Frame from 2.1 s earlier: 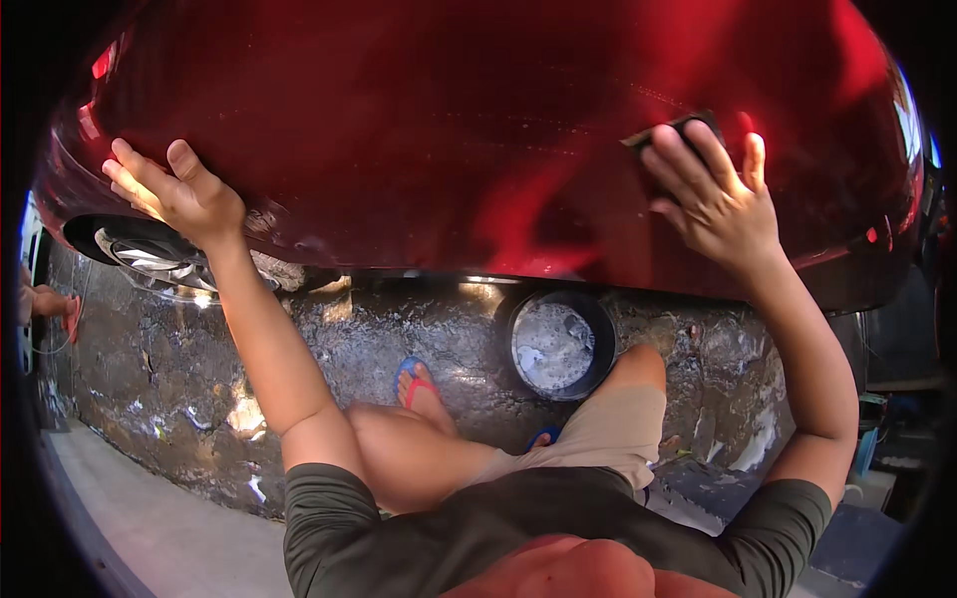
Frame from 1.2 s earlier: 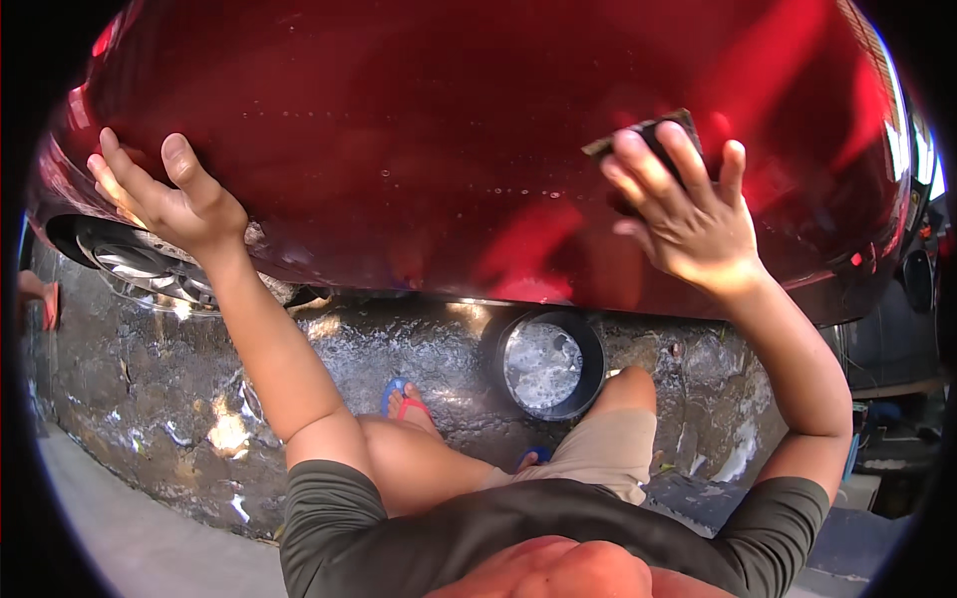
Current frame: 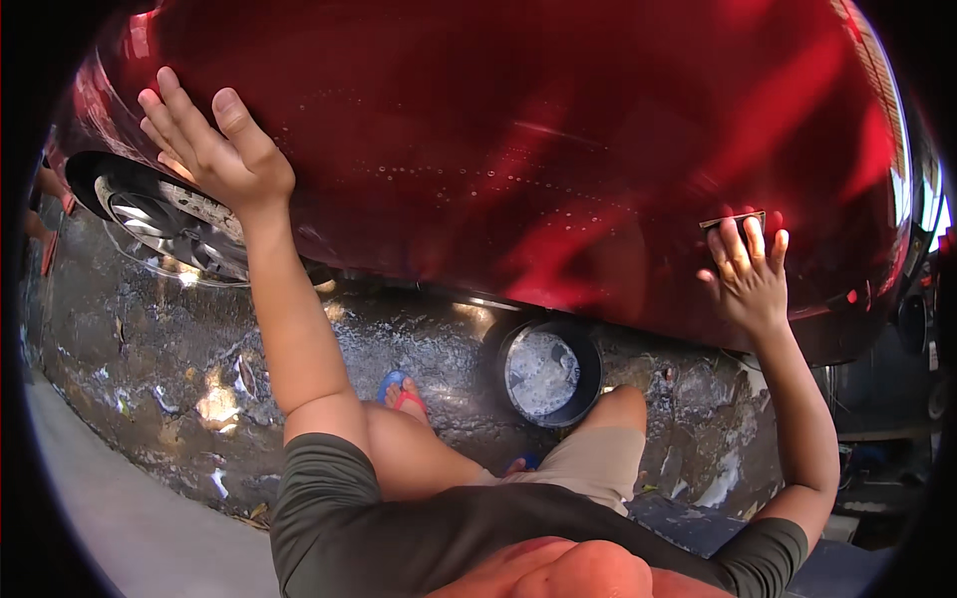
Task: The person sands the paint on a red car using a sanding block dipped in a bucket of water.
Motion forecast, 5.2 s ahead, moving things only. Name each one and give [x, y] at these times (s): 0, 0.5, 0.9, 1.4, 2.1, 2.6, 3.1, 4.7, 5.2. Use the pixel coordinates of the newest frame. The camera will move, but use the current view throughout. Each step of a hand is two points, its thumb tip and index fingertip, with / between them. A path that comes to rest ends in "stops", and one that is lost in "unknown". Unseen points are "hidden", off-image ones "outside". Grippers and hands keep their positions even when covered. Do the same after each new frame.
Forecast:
dark sanding block: [733, 226] [656, 165] [688, 454] [665, 579] [739, 506] [776, 494] [816, 507] [831, 489] [901, 485]
left hand: [233, 89]/[174, 65] [170, 106]/[119, 119] [549, 223]/[629, 189] [772, 81]/[825, 33] [761, 209]/[771, 140] [812, 326]/[790, 322] [821, 358]/[812, 356] [881, 427]/[880, 425] [861, 447]/[859, 447]
right hand: [701, 274]/[705, 228] [629, 229]/[625, 174] [687, 457]/[692, 455] [688, 574]/[675, 567] [741, 505]/[741, 492] [776, 498]/[778, 487] [815, 512]/[816, 504] [829, 497]/[827, 495] [900, 486]/[899, 488]

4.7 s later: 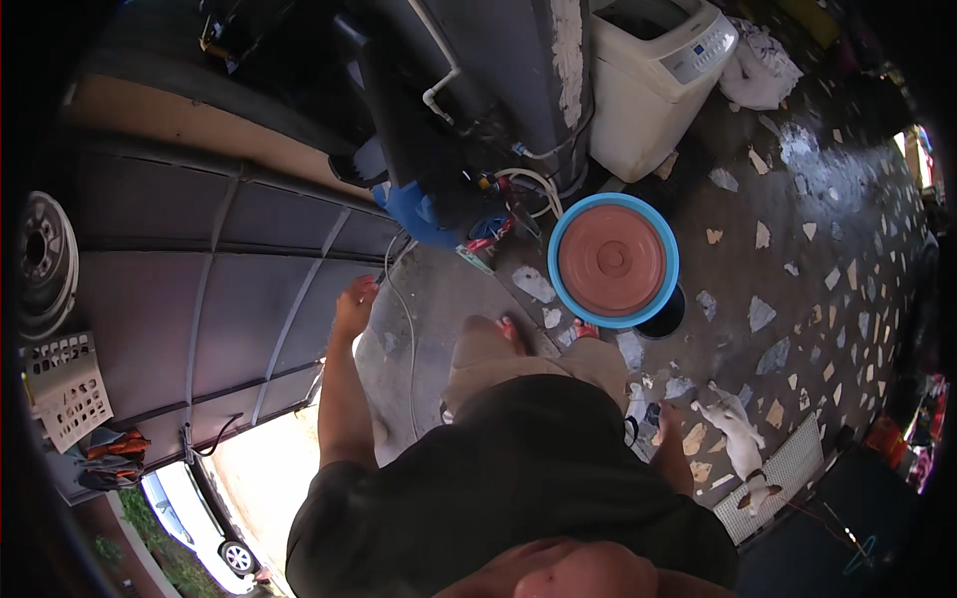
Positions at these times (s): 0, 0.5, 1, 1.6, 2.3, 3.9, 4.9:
dark sanding block: [653, 414] [474, 9] outside outside outside [370, 22] outside
left hand: [373, 299]/[368, 292] [409, 174]/[412, 176] [475, 172]/[473, 176] [483, 175]/[481, 175] stops
right hand: [666, 398]/[663, 403] [474, 2]/outside unknown

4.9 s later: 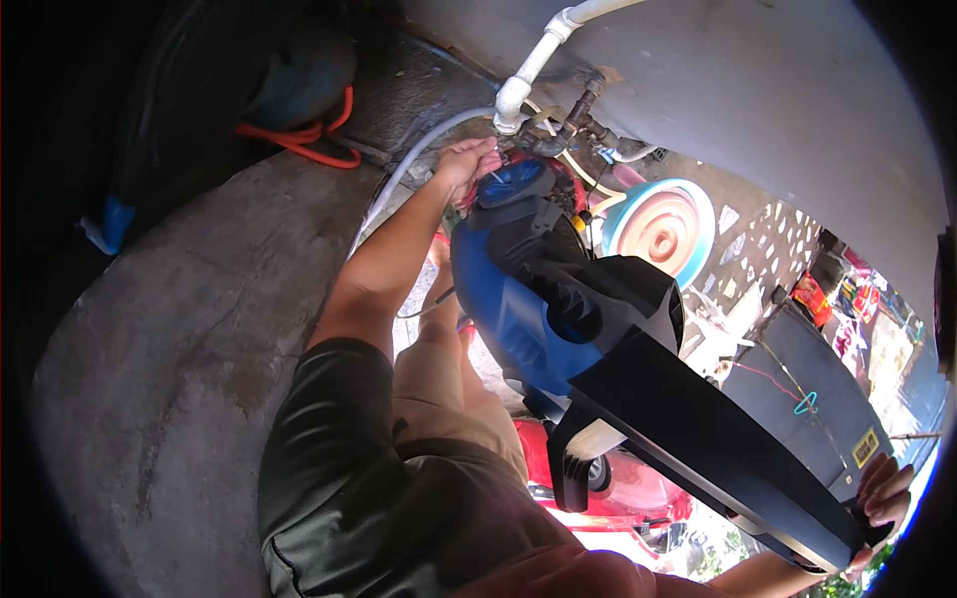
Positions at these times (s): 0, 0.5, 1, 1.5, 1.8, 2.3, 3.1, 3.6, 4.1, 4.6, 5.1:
dark sanding block: [870, 520] [887, 502] [864, 538] [566, 422] [537, 460] [579, 450] [617, 437] [607, 428] [619, 426] stops
left hand: [494, 141]/[493, 146] [492, 137]/[491, 144] [390, 214]/[390, 220] [385, 362]/[379, 362] [478, 347]/[469, 338] [540, 349]/[534, 338] [543, 392]/[526, 388] [568, 396]/[557, 386] [551, 391]/[538, 384] [570, 381]/[559, 373] [564, 377]/[550, 366]
right hand: [847, 569]/[869, 525] [865, 553]/[894, 492] unknown

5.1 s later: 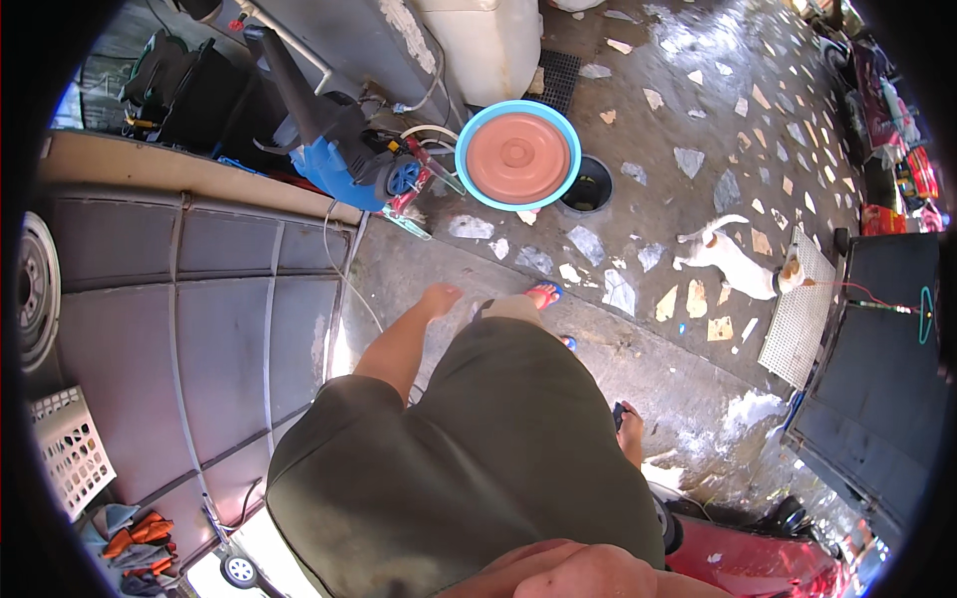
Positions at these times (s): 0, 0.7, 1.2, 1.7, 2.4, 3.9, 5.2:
dark sanding block: [619, 416] [600, 415] [560, 447] [542, 420] [503, 422] [466, 426] [454, 423]
left hand: [465, 294]/[459, 294] [471, 273]/[466, 275] [364, 188]/[362, 181] [316, 161]/[313, 156] [322, 143]/[316, 140] [323, 142]/[324, 148] [400, 213]/[399, 221]
right hand: [624, 414]/[624, 400] [600, 408]/[600, 402] [567, 449]/[567, 439] [547, 411]/[551, 403] [513, 413]/[514, 411] [470, 406]/[466, 422] [459, 422]/[465, 412]

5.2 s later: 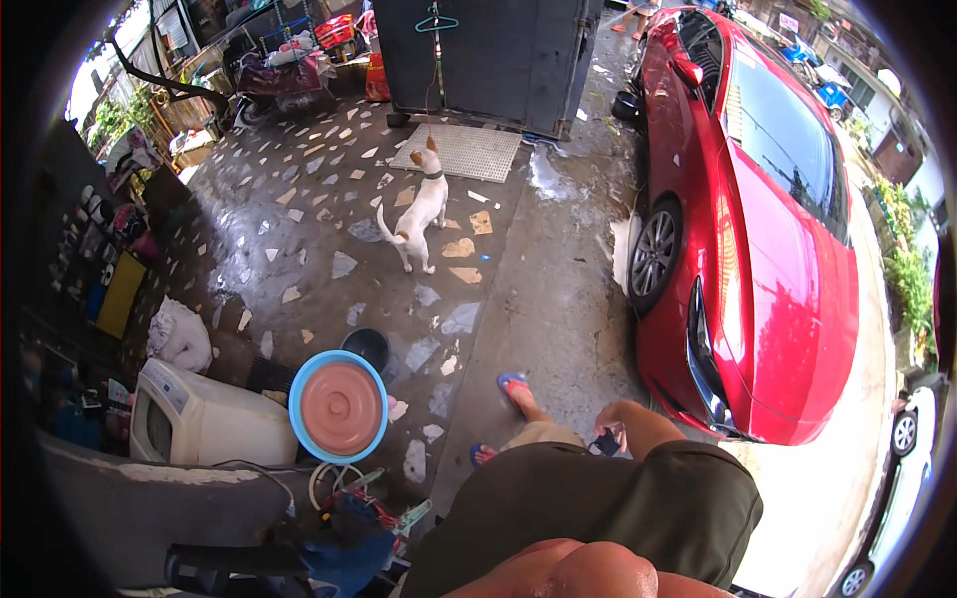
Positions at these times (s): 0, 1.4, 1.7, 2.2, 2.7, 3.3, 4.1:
dark sanding block: [606, 441] [596, 425] [591, 415] [626, 390] [624, 310] [652, 281] [619, 129]
left hand: [399, 528]/[408, 529] [403, 520]/[410, 524] [411, 510]/[418, 515] [427, 405]/[426, 413] [471, 356]/[470, 365] [508, 180]/[505, 185] [547, 154]/[539, 157]
right hand: [602, 435]/[593, 434] [591, 423]/[591, 424] [583, 411]/[581, 416] [636, 383]/[623, 381] [627, 310]/[618, 301] [652, 274]/[647, 277] [620, 127]/[617, 130]

